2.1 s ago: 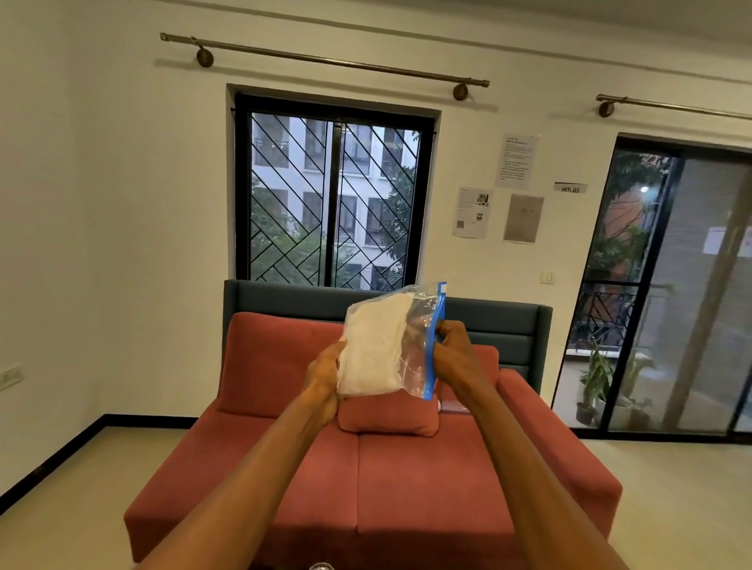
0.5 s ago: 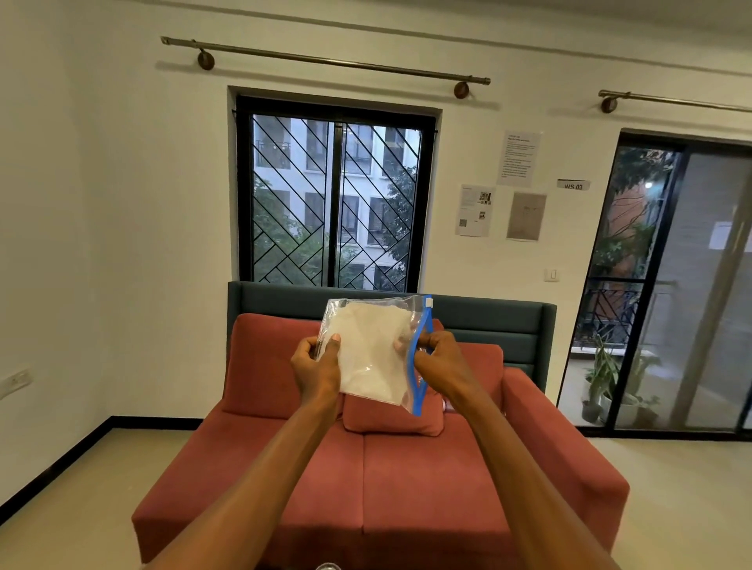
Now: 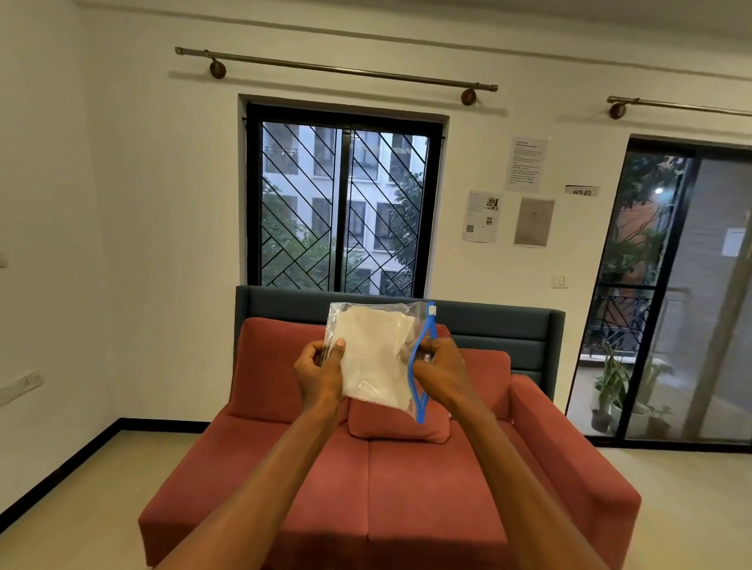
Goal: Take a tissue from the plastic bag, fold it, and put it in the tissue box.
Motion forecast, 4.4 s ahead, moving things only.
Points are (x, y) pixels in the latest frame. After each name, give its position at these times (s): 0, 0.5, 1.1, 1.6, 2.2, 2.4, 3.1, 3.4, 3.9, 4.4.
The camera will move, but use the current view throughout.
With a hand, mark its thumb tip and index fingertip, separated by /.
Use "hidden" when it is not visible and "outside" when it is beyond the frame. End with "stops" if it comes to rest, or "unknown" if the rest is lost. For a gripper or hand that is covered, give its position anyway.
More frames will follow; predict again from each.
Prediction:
clear zip bag with blue seal: (380, 357) (373, 363) (370, 365) (379, 375) (379, 376) (375, 376) (383, 428) (376, 442) (369, 445) (344, 443)
white paper tissue: hidden hidden hidden hidden hidden hidden (395, 375) (391, 382) (384, 393) (374, 370)
left hand: (340, 340)/(336, 348) (336, 342)/(335, 352) (322, 362)/(322, 370) (346, 375)/(347, 376) (349, 371)/(355, 366) (349, 369)/(353, 366) (386, 378)/(387, 383) (381, 384)/(380, 398) (367, 404)/(367, 412) (352, 394)/(351, 392)
right hand: (412, 361)/(399, 351) (399, 360)/(390, 362) (397, 349)/(395, 361) (414, 338)/(411, 361) (418, 355)/(409, 349) (408, 356)/(408, 360) (390, 381)/(389, 392) (388, 387)/(386, 408) (379, 396)/(392, 411) (379, 359)/(390, 381)

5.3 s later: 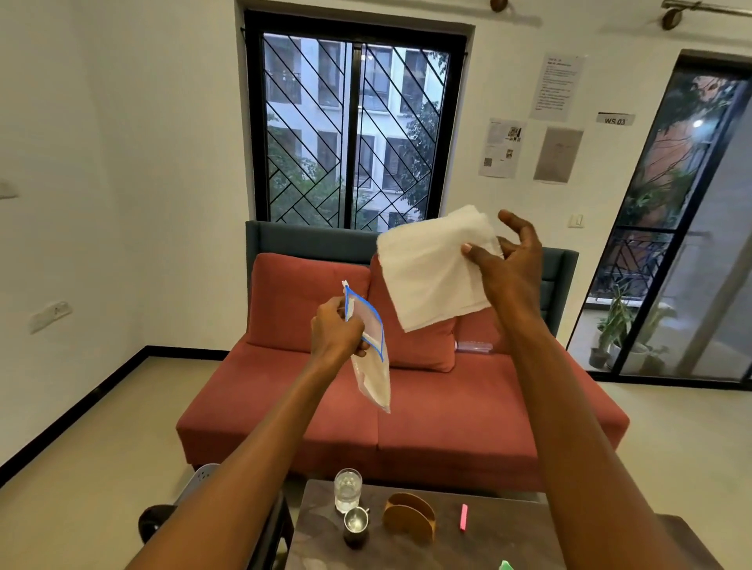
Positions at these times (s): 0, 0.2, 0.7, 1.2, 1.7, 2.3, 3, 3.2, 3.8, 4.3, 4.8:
clear zip bag with blue seal: (369, 350) (372, 363) (361, 488) outside outside outside outside stops
white paper tissue: (437, 268) (456, 297) (375, 463) outside outside (387, 561) (374, 435) (377, 407) (362, 382) (359, 387) (349, 380)
left hand: (349, 326)/(360, 316) (345, 333)/(357, 332) (352, 455)/(363, 457) outside outside outside (346, 406)/(371, 411) (360, 405)/(374, 390) (341, 384)/(358, 361) (335, 420)/(350, 382) (327, 391)/(343, 368)
right hand: (465, 244)/(501, 210) (476, 279)/(504, 250) (374, 480)/(380, 467) outside outside (397, 560)/(409, 557) (406, 445)/(392, 440) (416, 419)/(394, 403) (389, 363)/(397, 359) (387, 360)/(397, 353) (374, 357)/(378, 352)

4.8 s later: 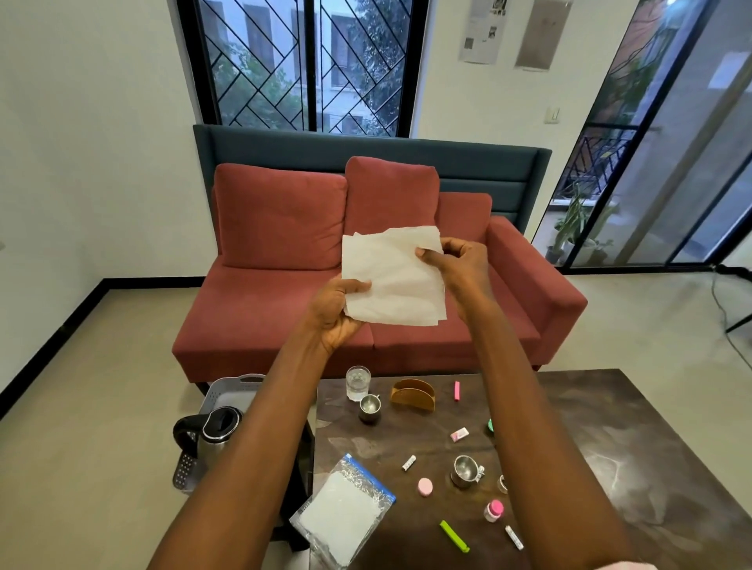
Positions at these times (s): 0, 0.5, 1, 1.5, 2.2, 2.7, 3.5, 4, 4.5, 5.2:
white paper tissue: (394, 276) (353, 266) (325, 260) (320, 272) (340, 315) (349, 341) (364, 333) (407, 343) (437, 342) (418, 385)
left hand: (373, 288)/(383, 266) (356, 261)/(368, 251) (298, 234)/(336, 238) (321, 273)/(332, 259) (297, 265)/(298, 260) (328, 376)/(337, 355) (321, 357)/(330, 344) (372, 345)/(373, 348) (412, 337)/(413, 332) (401, 377)/(401, 378)
right hand: (417, 251)/(421, 246) (372, 273)/(364, 256) (339, 289)/(327, 275) (340, 319)/(324, 277) (374, 324)/(361, 308) (356, 350)/(357, 335) (383, 355)/(385, 346) (429, 353)/(433, 360) (462, 347)/(458, 341) (438, 384)/(437, 380)

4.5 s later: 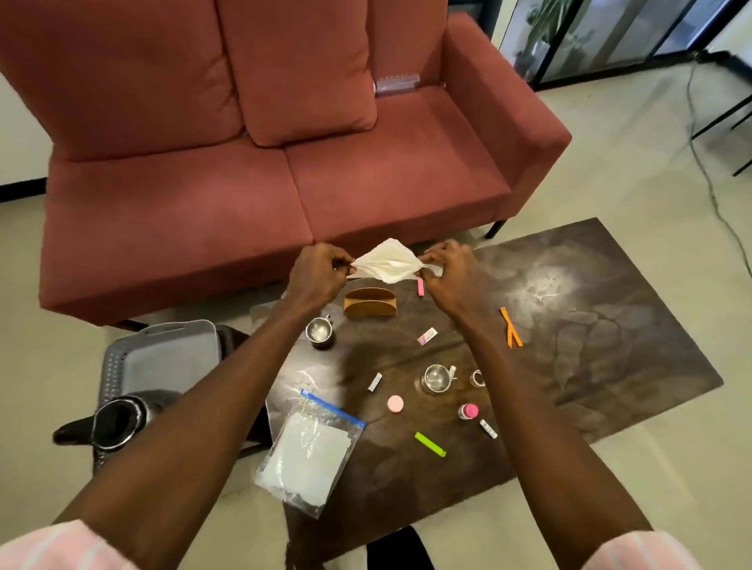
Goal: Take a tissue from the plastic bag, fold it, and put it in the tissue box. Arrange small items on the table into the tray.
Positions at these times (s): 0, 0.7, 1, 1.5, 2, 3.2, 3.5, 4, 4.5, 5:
white paper tissue: (389, 262) (374, 297) stops
small steel cup: (320, 331) (320, 331) (320, 331) (320, 331) (320, 331) (320, 331) (320, 331) (318, 332) (328, 340) (244, 329)
small steel cup: (437, 378) (437, 378) (437, 378) (437, 378) (437, 378) (437, 378) (437, 378) (432, 373) (427, 368) (295, 323)
left hand: (350, 269)/(352, 259) (351, 294)/(352, 292) (353, 299)/(349, 290) (349, 330)/(349, 317) (305, 424)/(305, 404) (341, 455)/(336, 435) (349, 386)/(337, 368) (336, 346)/(325, 336) (333, 345)/(325, 348) (247, 341)/(233, 341)
right hand: (426, 270)/(419, 261) (398, 292)/(396, 286) (399, 294)/(396, 289) (397, 317)/(391, 310) (370, 416)/(368, 412) (389, 465)/(402, 445) (427, 411)/(439, 386) unknown

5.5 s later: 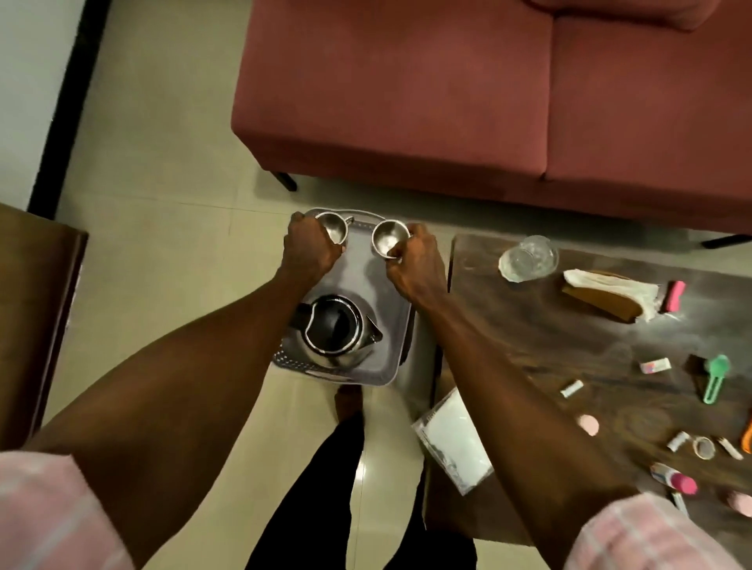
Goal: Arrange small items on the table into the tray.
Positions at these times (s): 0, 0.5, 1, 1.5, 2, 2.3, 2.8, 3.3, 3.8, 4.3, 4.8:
clear zip bag with blue seal: (458, 437) (458, 437) (458, 437) (458, 437) (458, 437) (458, 437) (475, 416) (475, 413) (628, 332) outside hidden
small steel cup: (390, 239) (359, 241) (354, 239) (360, 245) stops
left hand: (348, 243)/(317, 230) (339, 240)/(312, 226) (339, 244)/(318, 237) (345, 246)/(329, 236) (485, 302)/(468, 280) (512, 372)/(492, 349) (474, 416)/(451, 386) (477, 409)/(445, 391) (591, 325)/(579, 325) unknown
right hand: (395, 262)/(399, 241) (371, 257)/(370, 244) (366, 255)/(365, 248) (383, 272)/(380, 242) (497, 336)/(511, 308) (560, 422)/(567, 396) (525, 448)/(563, 441) (531, 423)/(532, 421) outside unknown

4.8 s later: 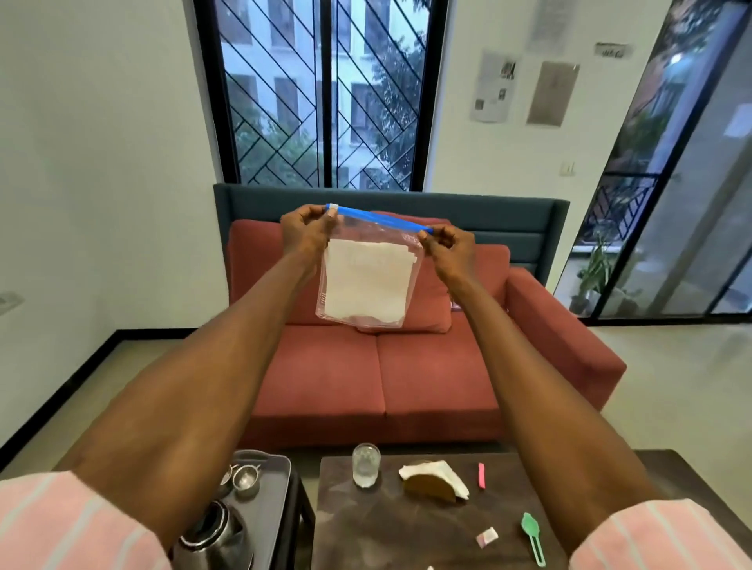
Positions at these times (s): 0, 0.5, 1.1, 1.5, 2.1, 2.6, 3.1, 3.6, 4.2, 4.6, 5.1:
clear zip bag with blue seal: (369, 269) (351, 253) (358, 265) (352, 243) (315, 259) (267, 346) (242, 462) (228, 521) (228, 520) (205, 509) (205, 509)
left hand: (336, 210)/(334, 214) (329, 185)/(325, 184) (340, 177)/(341, 175) (332, 167)/(338, 164) (275, 184)/(278, 186) (214, 315)/(216, 316) (189, 427)/(186, 427) (161, 485)/(164, 486) (171, 489)/(167, 476) (234, 466)/(240, 449) (337, 530)/(337, 514)
right hand: (420, 237)/(419, 234) (389, 193)/(401, 175) (345, 166)/(346, 165) (373, 181)/(375, 185) (378, 217)/(381, 222) (302, 326)/(303, 327) (266, 427)/(262, 429) (243, 481)/(241, 481) (244, 494)/(249, 487) (286, 496)/(296, 478) (387, 550)/(397, 524)

